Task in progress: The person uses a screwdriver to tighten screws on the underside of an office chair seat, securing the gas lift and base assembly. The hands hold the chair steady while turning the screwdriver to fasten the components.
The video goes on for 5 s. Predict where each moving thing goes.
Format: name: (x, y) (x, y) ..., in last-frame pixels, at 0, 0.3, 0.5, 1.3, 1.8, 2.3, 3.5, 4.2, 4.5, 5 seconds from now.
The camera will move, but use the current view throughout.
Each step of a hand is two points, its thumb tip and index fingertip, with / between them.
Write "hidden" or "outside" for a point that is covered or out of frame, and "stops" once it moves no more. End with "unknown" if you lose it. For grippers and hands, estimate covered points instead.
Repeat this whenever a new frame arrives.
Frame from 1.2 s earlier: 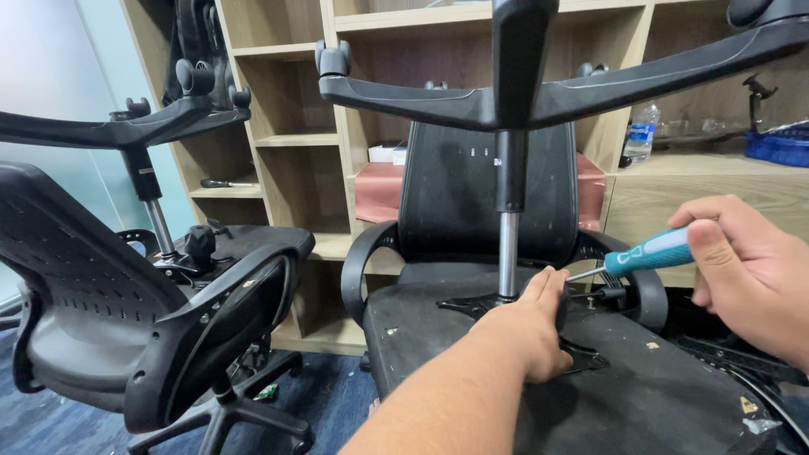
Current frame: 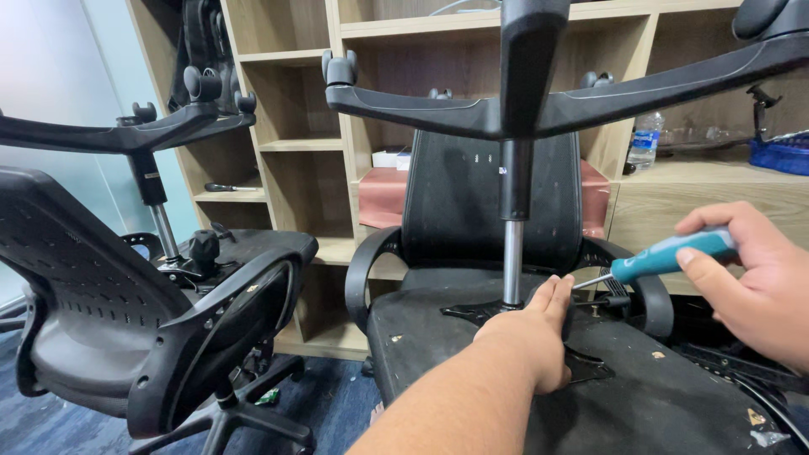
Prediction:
left hand: (562, 380)/(564, 273) (551, 375)/(564, 276) (555, 372)/(565, 277) (554, 370)/(558, 280) (549, 363)/(562, 278) (547, 368)/(557, 279) (553, 374)/(554, 285) (545, 370)/(554, 288) (548, 370)/(556, 287) (555, 371)/(557, 286)
right hand: (688, 262)/(692, 239) (704, 240)/(690, 240) (707, 237)/(700, 237) (708, 250)/(695, 248) (711, 244)/(693, 237) (710, 252)/(691, 238) (686, 272)/(694, 241) (687, 268)/(681, 248) (683, 292)/(683, 240) (681, 293)/(684, 247)

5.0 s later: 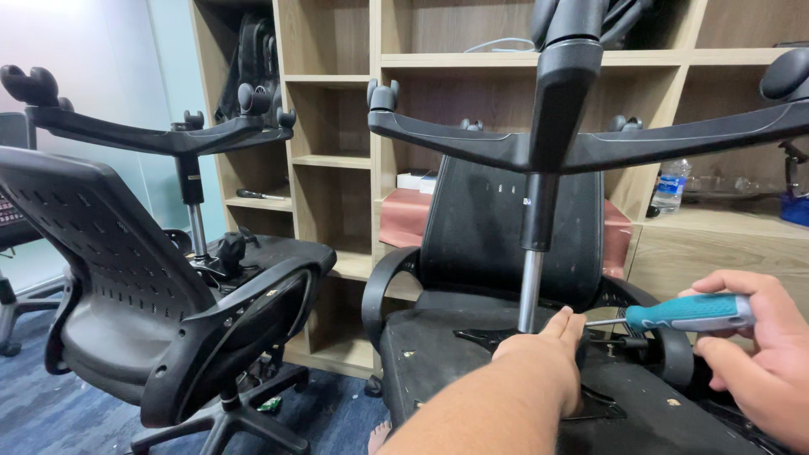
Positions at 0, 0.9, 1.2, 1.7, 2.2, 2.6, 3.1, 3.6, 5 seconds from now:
left hand: (571, 404)/(577, 319) (578, 413)/(576, 314) (569, 409)/(577, 314) (573, 409)/(576, 313) (568, 405)/(576, 316) (558, 407)/(576, 314) (586, 416)/(576, 313) (587, 415)/(577, 314) (568, 413)/(574, 310)
right hand: (705, 339)/(710, 293) (727, 316)/(726, 286) (743, 306)/(724, 297) (726, 308)/(720, 282) (730, 317)/(723, 289) (720, 331)/(727, 290) (733, 327)/(735, 290) (742, 309)/(724, 296) (739, 301)/(725, 294)

